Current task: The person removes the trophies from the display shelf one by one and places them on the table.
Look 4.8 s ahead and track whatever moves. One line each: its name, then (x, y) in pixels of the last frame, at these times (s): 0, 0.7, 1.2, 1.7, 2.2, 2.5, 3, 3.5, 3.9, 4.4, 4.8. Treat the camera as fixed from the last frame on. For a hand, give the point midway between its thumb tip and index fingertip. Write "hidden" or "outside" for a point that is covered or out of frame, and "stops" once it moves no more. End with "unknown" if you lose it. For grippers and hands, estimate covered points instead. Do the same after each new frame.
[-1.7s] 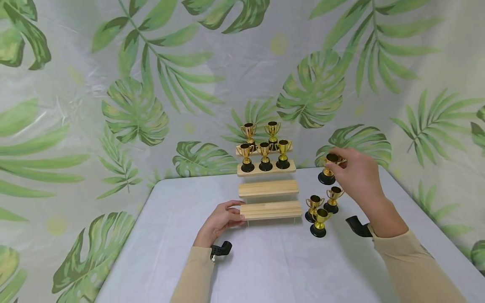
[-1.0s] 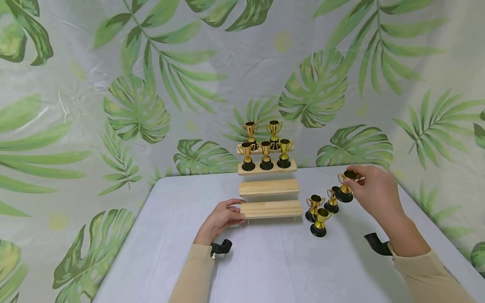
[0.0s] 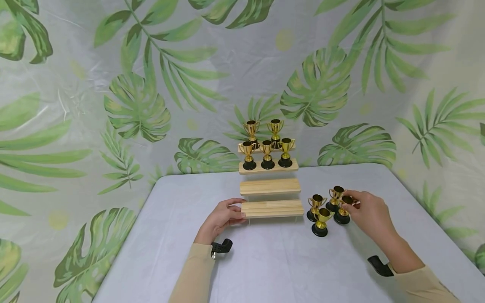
right hand: (345, 200) (345, 202) (344, 203) (343, 201) (345, 201) (348, 199) (344, 189) (336, 177) (322, 164) (304, 147) (293, 142)

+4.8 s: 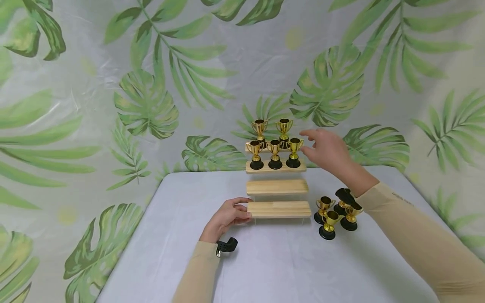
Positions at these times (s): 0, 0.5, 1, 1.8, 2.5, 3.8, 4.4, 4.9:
small yellow-gold trophy with black base: (294, 153) (294, 153) (293, 154) (296, 155) (300, 160) (305, 192) (309, 211) (312, 220)
right hand: (302, 142) (296, 142) (294, 144) (298, 143) (301, 150) (306, 183) (310, 201) (312, 211)

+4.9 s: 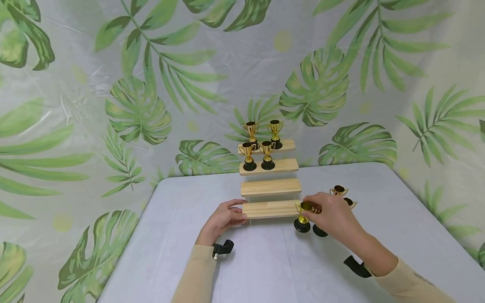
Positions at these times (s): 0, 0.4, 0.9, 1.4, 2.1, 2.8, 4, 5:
small yellow-gold trophy with black base: (304, 217) (303, 223) (301, 224) stops
right hand: (304, 208) (303, 215) (301, 214) (300, 217) (302, 208) (295, 184) (282, 161) (269, 143)

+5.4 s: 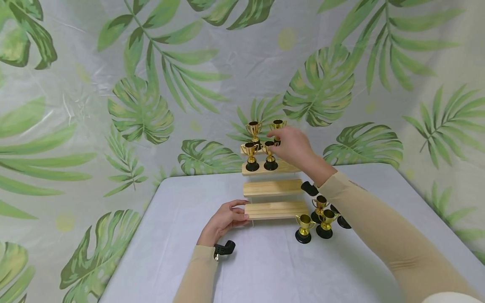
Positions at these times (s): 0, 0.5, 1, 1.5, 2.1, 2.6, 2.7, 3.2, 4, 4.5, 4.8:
small gold trophy with black base: (270, 156) (271, 155) (272, 156) (275, 158) (278, 166) (277, 177) (277, 179) (279, 193) (285, 213) (286, 224) (288, 232)
right hand: (270, 143) (269, 147) (271, 148) (275, 150) (278, 159) (277, 170) (277, 173) (280, 186) (286, 206) (288, 218) (288, 225)

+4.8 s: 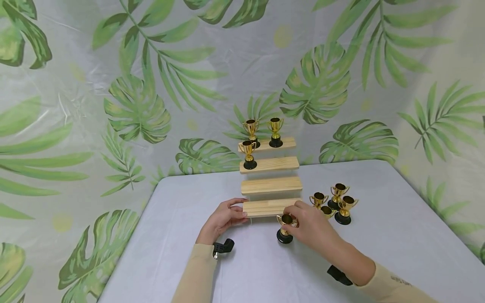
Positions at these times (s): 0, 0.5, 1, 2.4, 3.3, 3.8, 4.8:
right hand: (286, 222) (284, 225) (284, 224) (286, 195) (283, 156) (283, 135) (275, 121)

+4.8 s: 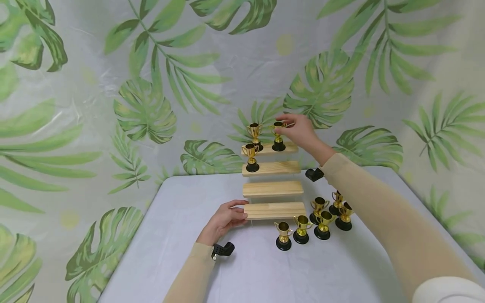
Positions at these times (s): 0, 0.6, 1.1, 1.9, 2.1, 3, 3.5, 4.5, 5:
small yellow-gold trophy with black base: (278, 136) (278, 137) (279, 138) (288, 138) (292, 139) (313, 158) (326, 179) (330, 222) (331, 239)
right hand: (278, 125) (277, 127) (279, 128) (288, 128) (291, 129) (314, 148) (328, 169) (333, 214) (332, 230)

